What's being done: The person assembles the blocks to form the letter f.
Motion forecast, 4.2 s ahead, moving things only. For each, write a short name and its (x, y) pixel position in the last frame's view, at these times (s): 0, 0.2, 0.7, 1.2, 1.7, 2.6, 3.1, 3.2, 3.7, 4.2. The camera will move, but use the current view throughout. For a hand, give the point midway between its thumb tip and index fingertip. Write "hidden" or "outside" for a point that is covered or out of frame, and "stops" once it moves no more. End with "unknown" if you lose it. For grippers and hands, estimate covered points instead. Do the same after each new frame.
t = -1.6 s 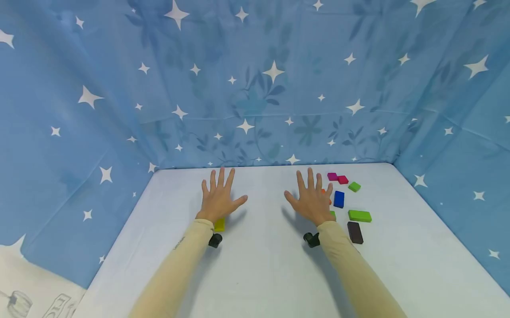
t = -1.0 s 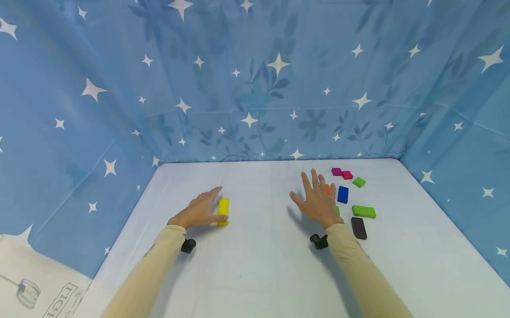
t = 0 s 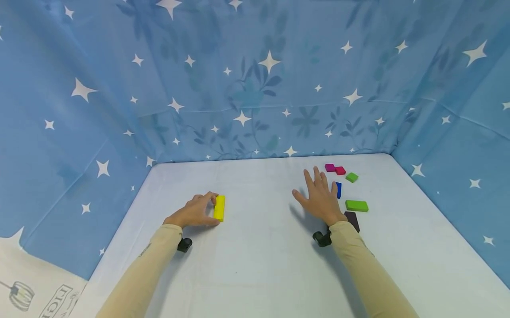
yellow block: (219, 208) (223, 208) (241, 206) (261, 207) stops
dark brown block: (352, 221) (352, 221) (352, 221) (352, 221) (352, 221) (352, 221) (352, 221) (352, 221) (351, 221) (343, 212)
left hand: (221, 215) (224, 214) (243, 212) (264, 213) (267, 216) unknown

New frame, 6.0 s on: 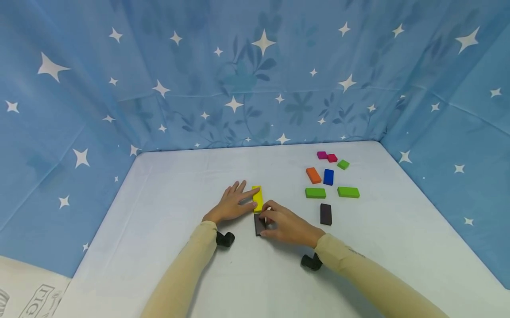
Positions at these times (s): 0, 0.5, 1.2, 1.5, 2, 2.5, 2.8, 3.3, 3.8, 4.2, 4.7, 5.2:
dark brown block: (326, 214) (326, 214) (326, 214) (326, 214) (326, 214) (326, 214) (326, 214) (324, 213) (313, 198) (295, 185) (273, 177) (263, 175)
right hand: (264, 229) (263, 227) (264, 224) (280, 213) (322, 206) (329, 216) (329, 217) (327, 217) (318, 200) (300, 187) (276, 178) (265, 175)

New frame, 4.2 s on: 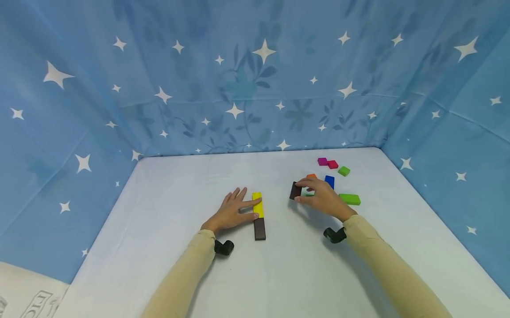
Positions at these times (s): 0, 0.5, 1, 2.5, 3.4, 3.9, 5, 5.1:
dark brown block: (296, 191) (273, 183) (262, 181) (256, 186) stops
right hand: (300, 193) (276, 184) (265, 181) (263, 183) (317, 190) (322, 200) stops

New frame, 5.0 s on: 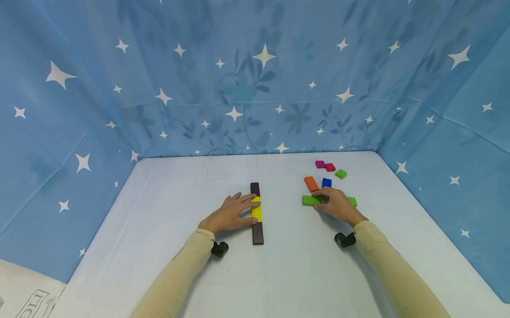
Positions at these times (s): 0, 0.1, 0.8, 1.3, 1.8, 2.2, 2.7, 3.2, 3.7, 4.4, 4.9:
long green block: (312, 201) (312, 200) (293, 188) (268, 180) (249, 181) (243, 184) (241, 185) stops
right hand: (318, 202) (317, 202) (300, 189) (274, 180) (255, 181) (248, 184) (246, 185) (248, 188) (249, 187) (284, 179) (312, 182)

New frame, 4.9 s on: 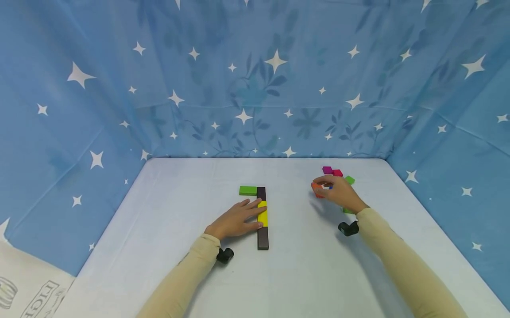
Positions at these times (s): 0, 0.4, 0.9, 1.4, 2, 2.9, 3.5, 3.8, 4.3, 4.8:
long green block: (348, 210) (348, 210) (348, 210) (352, 207) (345, 203) (299, 185) (275, 191) stops
right hand: (319, 187) (341, 196) (354, 209) (357, 210) (351, 204) (304, 186) (279, 192) (277, 192) (276, 192) (284, 185)

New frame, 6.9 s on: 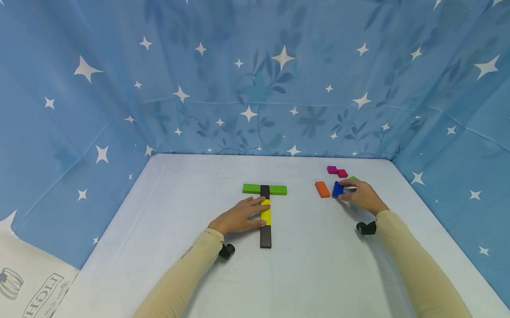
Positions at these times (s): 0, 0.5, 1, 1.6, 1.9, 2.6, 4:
blue block: (338, 189) (325, 180) (309, 177) (290, 176) (280, 176) (266, 179) (264, 179)
right hand: (343, 191) (331, 181) (314, 179) (294, 177) (285, 177) (268, 179) (274, 175)

